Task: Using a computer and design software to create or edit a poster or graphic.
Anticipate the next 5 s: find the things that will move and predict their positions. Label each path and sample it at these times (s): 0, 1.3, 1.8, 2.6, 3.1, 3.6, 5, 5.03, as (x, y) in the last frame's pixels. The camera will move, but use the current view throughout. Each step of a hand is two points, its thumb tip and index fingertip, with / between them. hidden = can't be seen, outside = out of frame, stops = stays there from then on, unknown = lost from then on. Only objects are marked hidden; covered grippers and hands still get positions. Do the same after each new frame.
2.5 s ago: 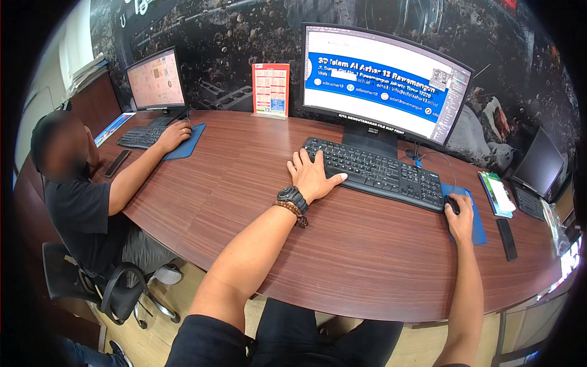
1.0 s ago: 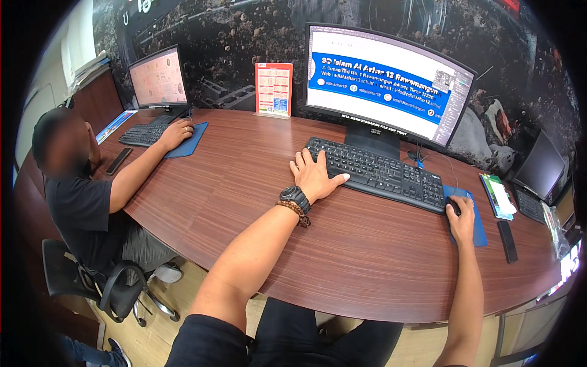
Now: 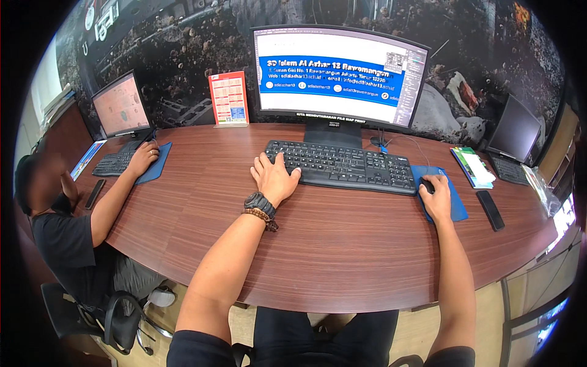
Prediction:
left hand: (297, 171)/(277, 154) (296, 167)/(270, 168) (297, 167)/(271, 168) (298, 165)/(270, 169) (298, 166)/(271, 169) (298, 165)/(270, 169) (297, 169)/(289, 157) (295, 168)/(287, 156)

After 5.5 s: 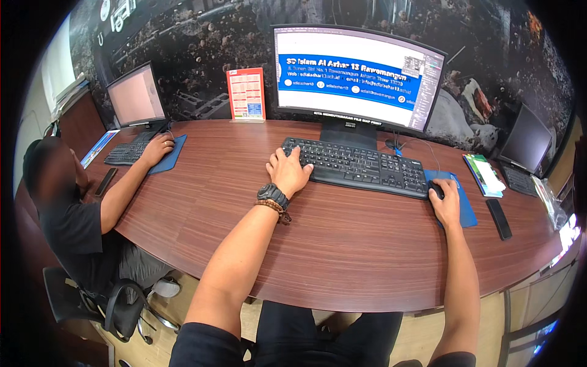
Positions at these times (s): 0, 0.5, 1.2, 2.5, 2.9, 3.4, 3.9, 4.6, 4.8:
left hand: (309, 167)/(296, 148) (310, 167)/(297, 149) (314, 165)/(294, 149) (318, 172)/(284, 157) stops

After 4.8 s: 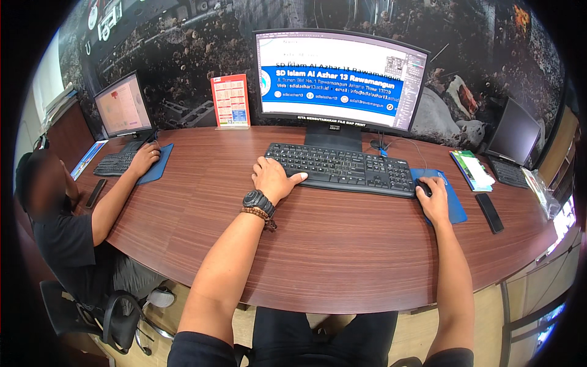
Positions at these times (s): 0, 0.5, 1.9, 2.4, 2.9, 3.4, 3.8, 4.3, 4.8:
left hand: (304, 177)/(269, 163) (305, 177)/(270, 162) (307, 173)/(279, 161) (320, 170)/(298, 157) (296, 165)/(269, 166) stops

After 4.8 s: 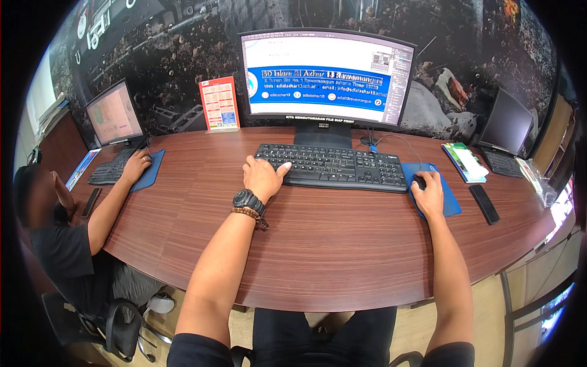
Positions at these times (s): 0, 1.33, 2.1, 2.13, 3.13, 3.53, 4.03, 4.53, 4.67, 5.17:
left hand: (289, 166)/(260, 167) (288, 167)/(261, 162) (285, 170)/(273, 162) (285, 170)/(272, 162) (285, 170)/(265, 166) (285, 169)/(265, 160) stops
right hand: (415, 183)/(419, 175) (413, 187)/(407, 181) (413, 182)/(417, 174) stops

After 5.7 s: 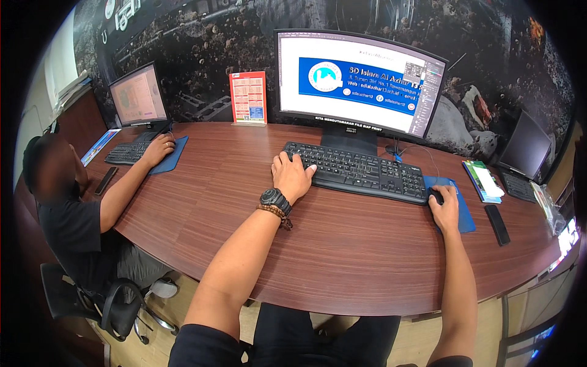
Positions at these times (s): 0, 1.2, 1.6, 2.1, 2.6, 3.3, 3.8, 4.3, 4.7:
left hand: (313, 167)/(295, 159) (335, 170)/(316, 160) (315, 163)/(285, 161) stops

